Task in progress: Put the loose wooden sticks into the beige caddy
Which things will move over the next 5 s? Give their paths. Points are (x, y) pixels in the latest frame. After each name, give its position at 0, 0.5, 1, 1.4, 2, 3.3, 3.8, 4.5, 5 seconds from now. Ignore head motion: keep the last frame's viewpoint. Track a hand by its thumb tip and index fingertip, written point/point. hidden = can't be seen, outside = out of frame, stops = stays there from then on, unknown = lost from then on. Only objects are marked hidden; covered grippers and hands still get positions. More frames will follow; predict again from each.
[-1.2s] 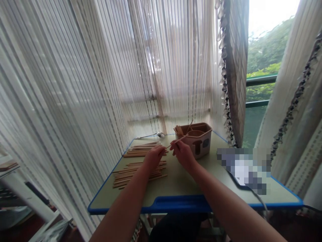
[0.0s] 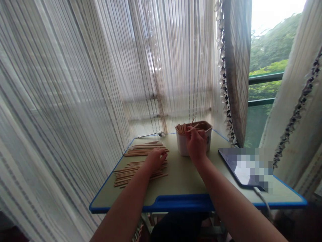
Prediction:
thin wooden stick: (200, 134) (193, 131) hidden hidden hidden hidden hidden hidden hidden
left hand: (167, 154)/(167, 156) (166, 156)/(167, 155) (167, 158)/(167, 156) (167, 158)/(167, 158) (167, 160)/(167, 158) (163, 157)/(164, 156) (160, 160)/(163, 159) stops
right hand: (188, 132)/(188, 129) (185, 133)/(185, 133) (183, 134)/(185, 135) (184, 134)/(185, 136) (185, 135)/(185, 133) (177, 137)/(177, 128) (180, 140)/(178, 133) (182, 140)/(181, 136) (182, 140)/(181, 140)

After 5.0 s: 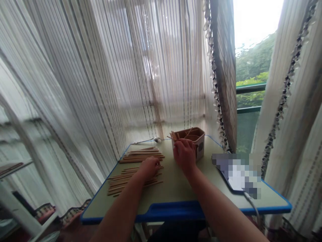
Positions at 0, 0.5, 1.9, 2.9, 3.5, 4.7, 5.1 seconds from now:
thin wooden stick: hidden hidden hidden hidden hidden (162, 155) (181, 142)
left hand: (157, 166)/(160, 165) (157, 167)/(160, 166) (158, 167)/(160, 167) (158, 167)/(160, 167) (159, 162)/(160, 164) (159, 157)/(159, 154) (157, 154)/(156, 148)
right hand: (177, 147)/(175, 146) (177, 147)/(176, 146) (175, 149)/(174, 149) (175, 149)/(173, 149) (175, 149)/(174, 149) (163, 159)/(159, 155) (177, 146)/(174, 144)

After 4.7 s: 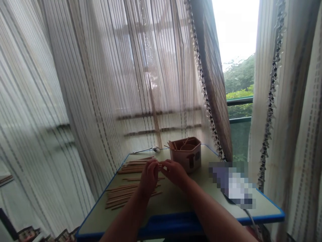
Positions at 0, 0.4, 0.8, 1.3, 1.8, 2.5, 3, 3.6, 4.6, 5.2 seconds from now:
thin wooden stick: (160, 165) (178, 152) (195, 145) (184, 146) hidden hidden hidden hidden hidden hidden
left hand: (157, 166)/(158, 164) (155, 163)/(155, 157) (158, 165)/(160, 162) (158, 170)/(161, 165) (159, 171)/(161, 169) (170, 175)/(168, 176) (167, 169)/(164, 173) (163, 170)/(161, 173) (160, 173)/(161, 174) (161, 173)/(161, 175)
right hand: (161, 169)/(158, 165) (175, 155)/(172, 154) (188, 148)/(185, 147) (181, 149)/(181, 148) (178, 150)/(179, 149) (173, 152)/(176, 150) (174, 153)/(178, 155) (176, 152)/(177, 154) (178, 151)/(180, 148) (177, 150)/(180, 145)

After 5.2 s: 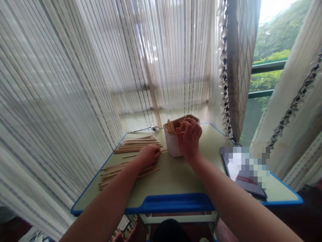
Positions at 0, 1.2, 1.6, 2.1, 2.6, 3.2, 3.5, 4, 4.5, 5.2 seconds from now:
thin wooden stick: hidden (158, 140) (167, 131) (174, 128) (195, 121) (183, 128) (178, 129) hidden hidden hidden
left hand: (160, 153)/(160, 155) (157, 143)/(161, 140) (151, 137)/(153, 134) (156, 140)/(159, 138) (158, 144)/(159, 136) (155, 145)/(156, 147) (156, 151)/(156, 152) (157, 152)/(156, 154) (157, 153)/(156, 155) (153, 154)/(155, 155)
right hand: (178, 129)/(182, 124) (163, 141)/(162, 135) (181, 129)/(180, 127) (170, 128)/(170, 130) (190, 122)/(189, 124) (178, 128)/(177, 128) (175, 130)/(175, 131) (173, 132)/(174, 128) (169, 136)/(169, 126) (169, 135)/(168, 128)

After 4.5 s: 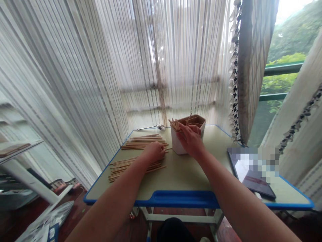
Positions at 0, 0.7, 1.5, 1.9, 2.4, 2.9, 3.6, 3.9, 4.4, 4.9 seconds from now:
thin wooden stick: hidden (155, 153) (168, 137) (175, 137) (191, 132) (193, 131) (234, 123) (214, 122) (224, 123) (203, 122)
left hand: (164, 150)/(162, 153) (160, 152)/(161, 152) (165, 139)/(167, 139) (170, 142)/(173, 141) (169, 142)/(171, 143) (171, 143)/(172, 143) (172, 143)/(174, 144) (174, 146)/(175, 147) (174, 142)/(168, 131) (177, 144)/(169, 130)
right hand: (178, 134)/(178, 124) (178, 133)/(177, 127) (177, 138)/(176, 131) (186, 133)/(184, 131) (216, 123)/(213, 123) (212, 120)/(215, 118) (234, 120)/(231, 121) (211, 121)/(209, 123) (217, 121)/(215, 123) (201, 120)/(198, 123)

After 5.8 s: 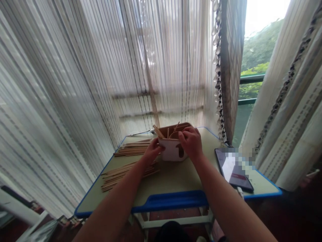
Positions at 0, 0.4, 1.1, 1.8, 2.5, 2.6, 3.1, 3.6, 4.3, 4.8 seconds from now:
thin wooden stick: hidden hidden hidden (144, 155) (141, 145) (143, 143) (161, 140) (164, 139) (172, 136) (180, 132)
left hand: (165, 148)/(164, 139) (156, 155)/(159, 150) (153, 154)/(155, 151) (154, 154)/(156, 154) (152, 140)/(154, 139) (152, 139)/(155, 136) (161, 145)/(163, 142) (162, 147)/(166, 141) (160, 144)/(161, 140) (158, 143)/(159, 140)
right hand: (181, 132)/(180, 136) (181, 133)/(180, 137) (181, 133)/(180, 137) (182, 132)/(180, 138) (182, 132)/(180, 136) (182, 132)/(180, 134) (169, 146)/(168, 140) (172, 141)/(173, 144) (182, 129)/(182, 129) (194, 124)/(194, 121)

